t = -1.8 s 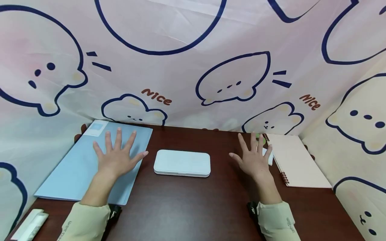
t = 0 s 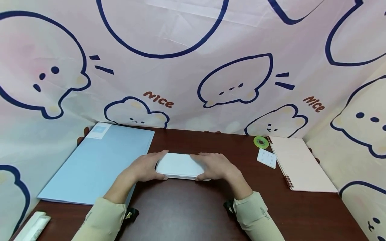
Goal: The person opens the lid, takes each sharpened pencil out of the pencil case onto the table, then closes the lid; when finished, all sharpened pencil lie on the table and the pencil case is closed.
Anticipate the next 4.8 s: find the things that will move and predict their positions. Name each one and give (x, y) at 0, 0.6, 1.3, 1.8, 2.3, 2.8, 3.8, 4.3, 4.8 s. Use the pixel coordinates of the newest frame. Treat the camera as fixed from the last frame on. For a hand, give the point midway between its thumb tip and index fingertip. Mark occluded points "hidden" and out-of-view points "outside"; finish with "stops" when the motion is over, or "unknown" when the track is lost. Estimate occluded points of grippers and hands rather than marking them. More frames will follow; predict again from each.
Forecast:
white pencil case lid: (181, 165) (183, 159) (186, 145) stops
right hand: (189, 166) (190, 163) (203, 135) (198, 148) (196, 155) (194, 161) (197, 165) stops

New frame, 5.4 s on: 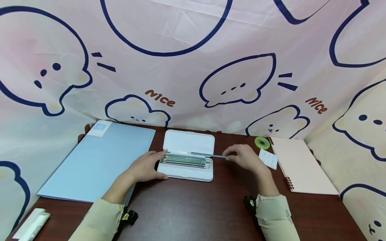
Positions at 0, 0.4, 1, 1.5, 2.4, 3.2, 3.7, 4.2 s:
green pencil: (211, 155) (232, 155) (240, 161) stops
right hand: (221, 157) (240, 157) (250, 163) (248, 164) (246, 164) (217, 157) (196, 163) (196, 166)

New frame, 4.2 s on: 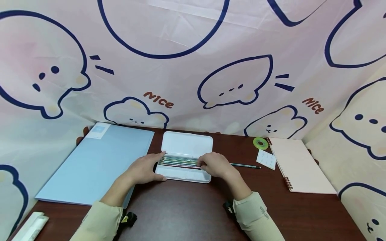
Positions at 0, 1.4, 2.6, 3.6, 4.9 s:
pink pencil: (182, 167) (230, 161) (243, 168) (242, 168) (239, 166)
right hand: (195, 167) (237, 163) (256, 170) (254, 170) (250, 166)

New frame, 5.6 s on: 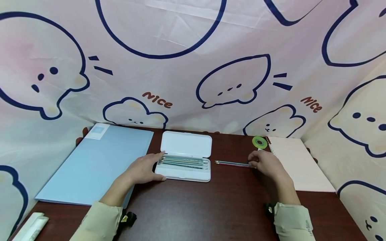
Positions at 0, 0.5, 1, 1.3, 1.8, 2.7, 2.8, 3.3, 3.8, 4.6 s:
teal green pencil: hidden hidden hidden hidden hidden hidden hidden (184, 161) (184, 161) (227, 157)
right hand: (245, 162) (212, 158) (196, 160) (195, 164) (194, 166) (195, 165) (195, 164) (194, 165) (195, 164) (239, 160)

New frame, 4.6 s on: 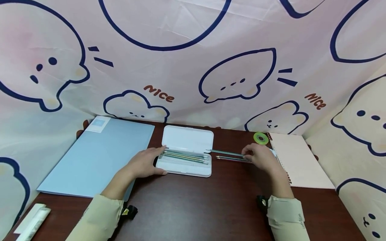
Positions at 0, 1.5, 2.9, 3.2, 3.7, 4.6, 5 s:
teal green pencil: (228, 153) (238, 157) hidden (238, 158) stops
yellow pencil: (184, 157) (184, 157) (184, 157) (184, 157) (183, 158) (184, 159) (200, 155)
right hand: (240, 156) (249, 158) (203, 154) (196, 159) (196, 161) (197, 161) (211, 156)

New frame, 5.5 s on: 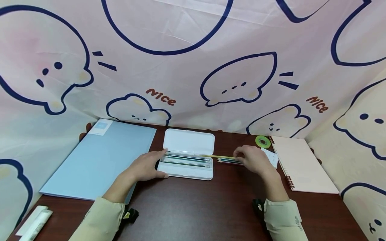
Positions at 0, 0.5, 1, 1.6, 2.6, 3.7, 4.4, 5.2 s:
yellow pencil: (225, 157) (235, 158) (241, 159) (240, 166) (240, 165) hidden (248, 167) (248, 167)
right hand: (231, 158) (245, 160) (251, 161) (252, 165) (251, 166) (209, 159) (201, 165) (204, 162)

